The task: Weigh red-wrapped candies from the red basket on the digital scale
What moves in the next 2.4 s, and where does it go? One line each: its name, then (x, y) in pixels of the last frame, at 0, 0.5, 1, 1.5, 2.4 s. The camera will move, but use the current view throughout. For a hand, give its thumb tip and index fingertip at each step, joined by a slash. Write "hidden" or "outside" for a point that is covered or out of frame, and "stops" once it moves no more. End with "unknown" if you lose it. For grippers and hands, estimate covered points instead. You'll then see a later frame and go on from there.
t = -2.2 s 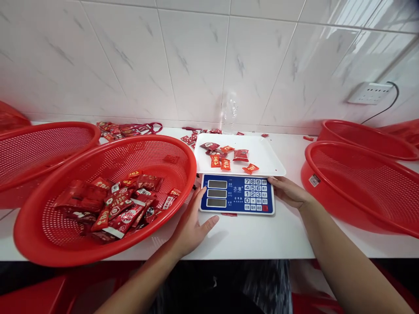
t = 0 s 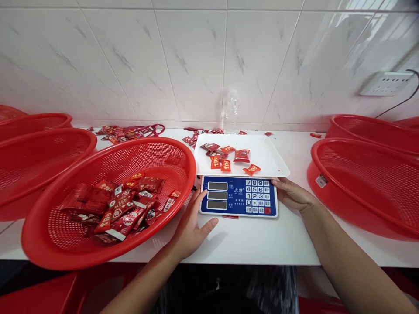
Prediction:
small red-wrapped candy: hidden hidden hidden (153, 167) (209, 164)
left hand: (215, 218)/(206, 191) (198, 285)/(213, 247) (152, 210)/(156, 181) (158, 170)/(159, 168) (214, 171)/(217, 162)
right hand: (272, 181)/(264, 173) (272, 182)/(263, 176) (271, 201)/(271, 201) (259, 180)/(252, 171) (250, 174)/(245, 177)

